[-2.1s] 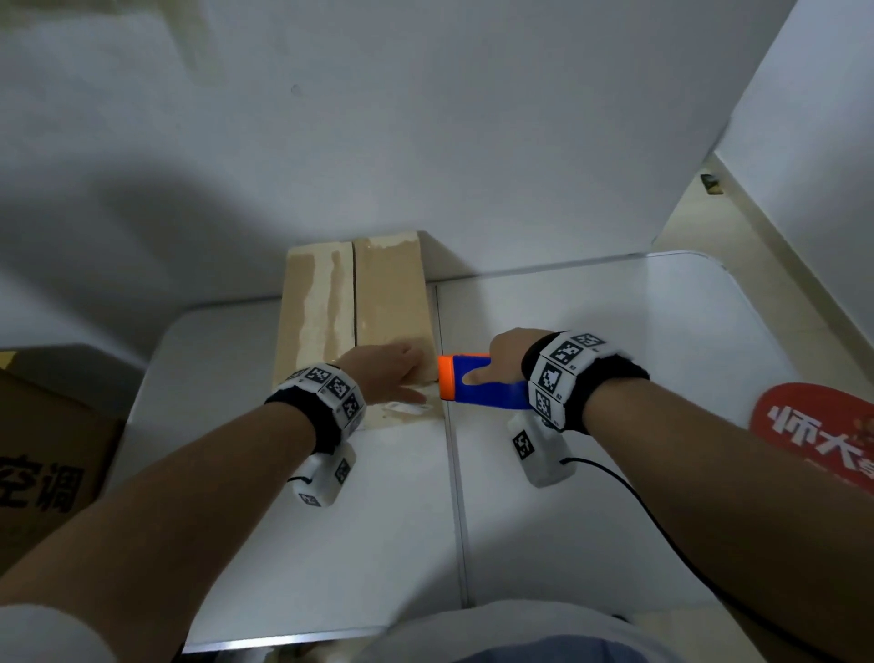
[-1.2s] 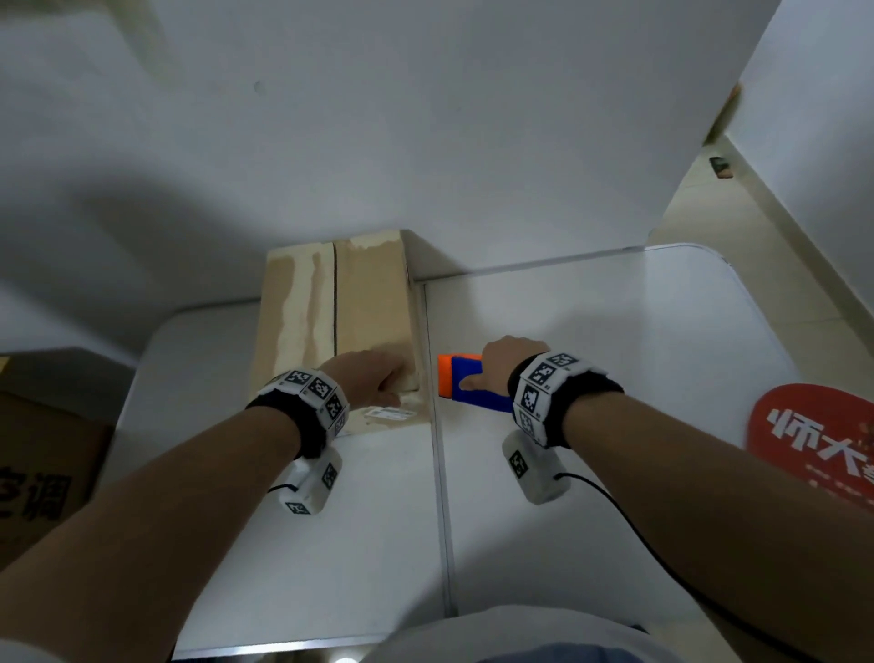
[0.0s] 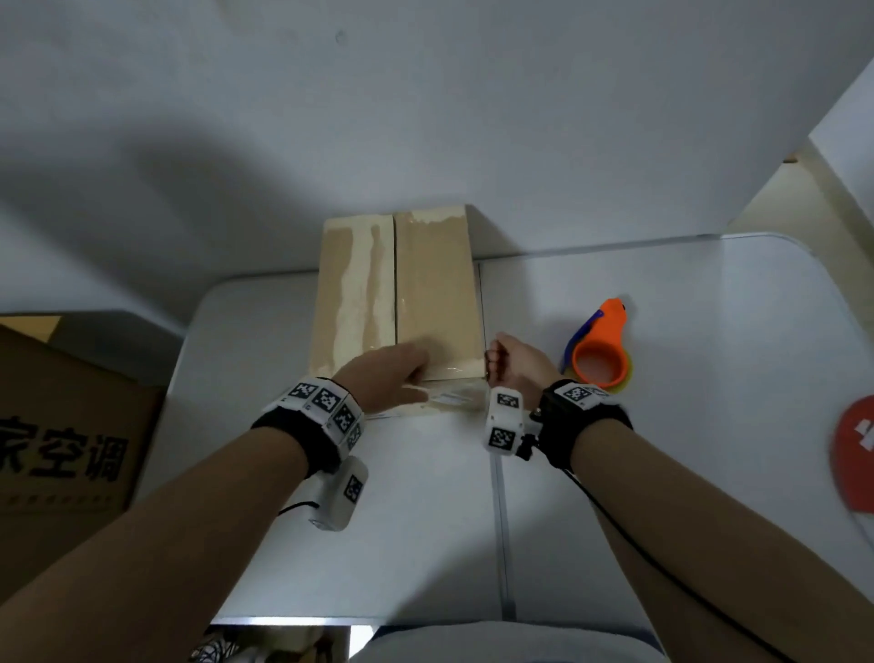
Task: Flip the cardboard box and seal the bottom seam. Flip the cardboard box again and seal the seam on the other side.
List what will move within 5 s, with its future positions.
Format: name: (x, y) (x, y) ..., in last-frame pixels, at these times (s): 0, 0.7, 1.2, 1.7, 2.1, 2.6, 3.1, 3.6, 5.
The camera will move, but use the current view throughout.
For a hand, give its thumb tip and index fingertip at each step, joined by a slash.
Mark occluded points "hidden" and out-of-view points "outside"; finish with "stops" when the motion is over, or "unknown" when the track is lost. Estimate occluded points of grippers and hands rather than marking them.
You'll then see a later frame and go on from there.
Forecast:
small cardboard box: (397, 308) (397, 308) (395, 308) (395, 307) (397, 308) (374, 340) (386, 348) (349, 361) (419, 306)
left hand: (426, 391)/(414, 375) (416, 389)/(421, 375) (408, 387)/(413, 378) (406, 387)/(412, 379) (404, 388)/(409, 380) (339, 399)/(346, 394) (392, 436)/(400, 359) (268, 401)/(247, 406) (397, 354)/(377, 292)
right hand: (500, 335)/(498, 349) (476, 424)/(441, 396) (458, 404)/(428, 382) (493, 393)/(465, 364) (506, 371)/(498, 368) (435, 402)/(422, 413) (507, 342)/(501, 329) (477, 335)/(464, 311) (549, 349)/(591, 355)

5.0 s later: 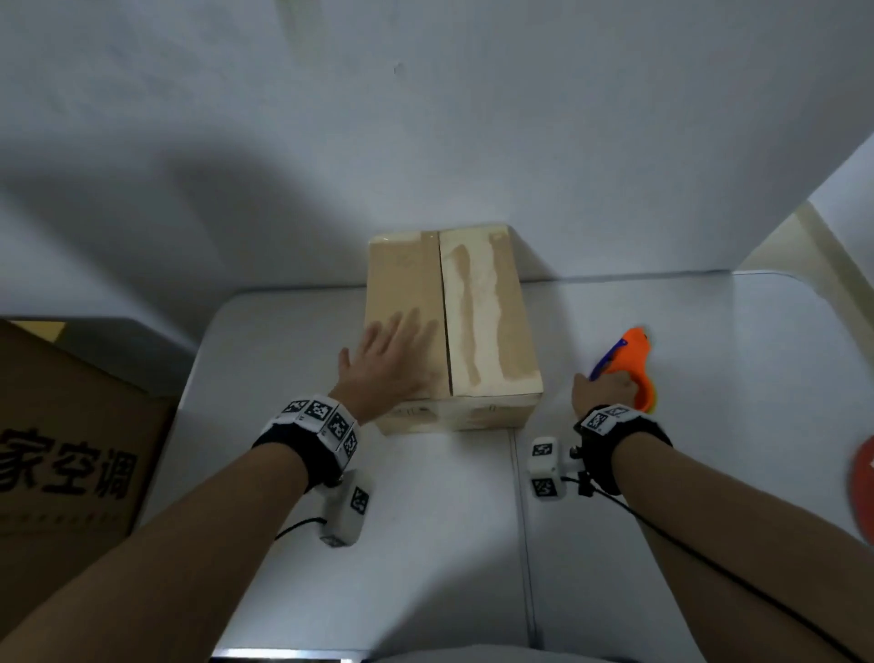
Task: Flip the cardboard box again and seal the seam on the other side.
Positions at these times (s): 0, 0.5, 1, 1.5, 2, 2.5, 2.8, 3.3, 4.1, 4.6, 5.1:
orange and blue tape dispenser: (627, 369) (630, 365) (535, 300) (417, 418) (422, 426) (457, 426) (472, 435) (446, 434) (440, 427) (439, 421) (442, 416)
left hand: (434, 377)/(415, 314) (437, 410)/(433, 345) (414, 340)/(414, 330) (374, 337)/(378, 359) (371, 368)/(379, 378) (333, 369)/(333, 378) (356, 403)/(350, 393) (356, 403)/(352, 389) (306, 382)/(306, 363) (396, 405)/(390, 394) (404, 405)/(397, 393)
right hand: (577, 375)/(616, 383) (607, 366)/(624, 350) (549, 262)/(526, 292) (426, 383)/(427, 398) (406, 377)/(453, 405) (434, 390)/(490, 401) (452, 400)/(504, 405) (440, 396)/(475, 407) (443, 389)/(468, 404) (446, 388)/(467, 403) (434, 393)/(456, 384)

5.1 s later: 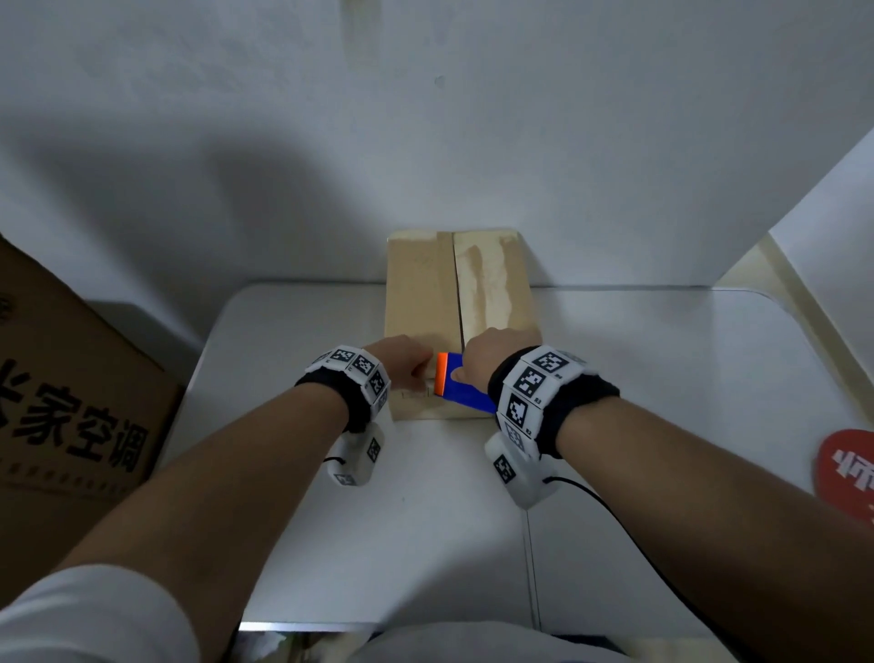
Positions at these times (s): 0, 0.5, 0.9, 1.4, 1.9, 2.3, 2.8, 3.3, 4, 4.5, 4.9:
orange and blue tape dispenser: (472, 381) (475, 384) (472, 385) (472, 384) (472, 384) (474, 382) (480, 378) (481, 383) (570, 386) (562, 383) (562, 385)
left hand: (424, 385)/(416, 374) (375, 390)/(360, 373) (379, 382)/(382, 386) (377, 379)/(382, 382) (380, 380)/(387, 389) (383, 369)/(380, 379) (390, 365)/(380, 364) (436, 377)/(430, 359) (432, 382)/(425, 368) (467, 385)/(458, 374) (487, 386)/(485, 374)
right hand: (458, 368)/(475, 363) (470, 369)/(493, 379) (466, 370)/(488, 376) (461, 370)/(491, 376) (460, 368)/(492, 376) (463, 366)/(491, 372) (460, 369)/(492, 368) (462, 372)/(499, 375) (548, 379)/(592, 380) (540, 372)/(580, 374) (541, 370)/(581, 376)

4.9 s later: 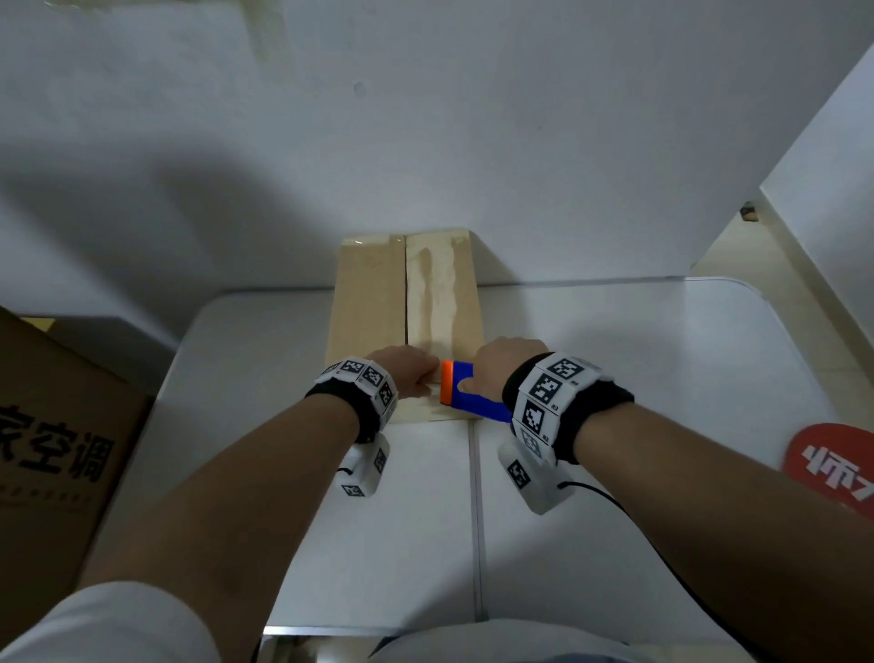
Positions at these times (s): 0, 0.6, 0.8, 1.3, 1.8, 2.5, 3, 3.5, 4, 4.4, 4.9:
orange and blue tape dispenser: (482, 390) (550, 387) (544, 387) (540, 387) (562, 390) (539, 380) (579, 345) (588, 348) (586, 359) stops
left hand: (426, 390)/(426, 378) (425, 391)/(419, 379) (437, 395)/(426, 380) (473, 395)/(463, 374) (475, 388)/(467, 375) (476, 388)/(469, 376) (477, 388)/(463, 376) (479, 387)/(462, 377) (462, 384)/(470, 376) (467, 386)/(469, 372) (350, 350)/(330, 337)
right hand: (465, 375)/(498, 380) (530, 382)/(579, 383) (526, 381)/(566, 379) (526, 380)/(554, 376) (546, 389)/(598, 388) (532, 373)/(565, 378) (567, 339)/(568, 348) (561, 363)/(556, 360) (494, 380)/(488, 392) (495, 360)/(493, 368) (488, 365)/(493, 375)

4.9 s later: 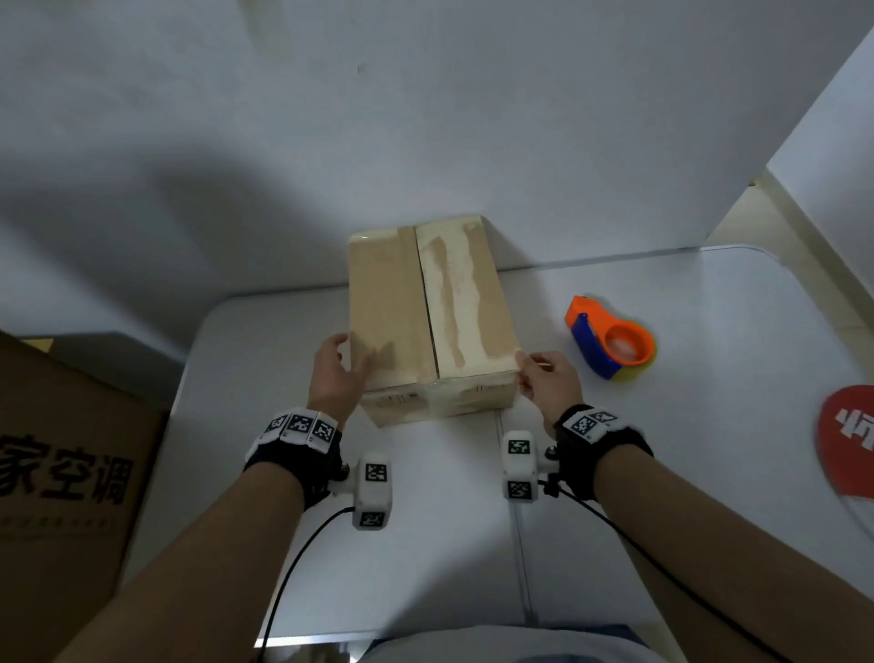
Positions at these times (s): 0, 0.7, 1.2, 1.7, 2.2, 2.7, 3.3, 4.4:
small cardboard box: (432, 317) (433, 319) (426, 325) (405, 341) (403, 349) (398, 327) (399, 326) (415, 300)
left hand: (373, 349)/(350, 336) (383, 364)/(359, 343) (380, 379)/(363, 356) (385, 404)/(352, 389) (355, 374)/(335, 381) (303, 345)/(276, 337) (316, 358)/(298, 360) (341, 335)/(316, 339)
right hand: (517, 352)/(523, 363) (518, 358)/(514, 360) (524, 359)/(513, 347) (504, 346)/(488, 348) (498, 321)/(500, 348) (479, 329)/(474, 333) (497, 347)/(497, 337) (498, 308)/(507, 303)

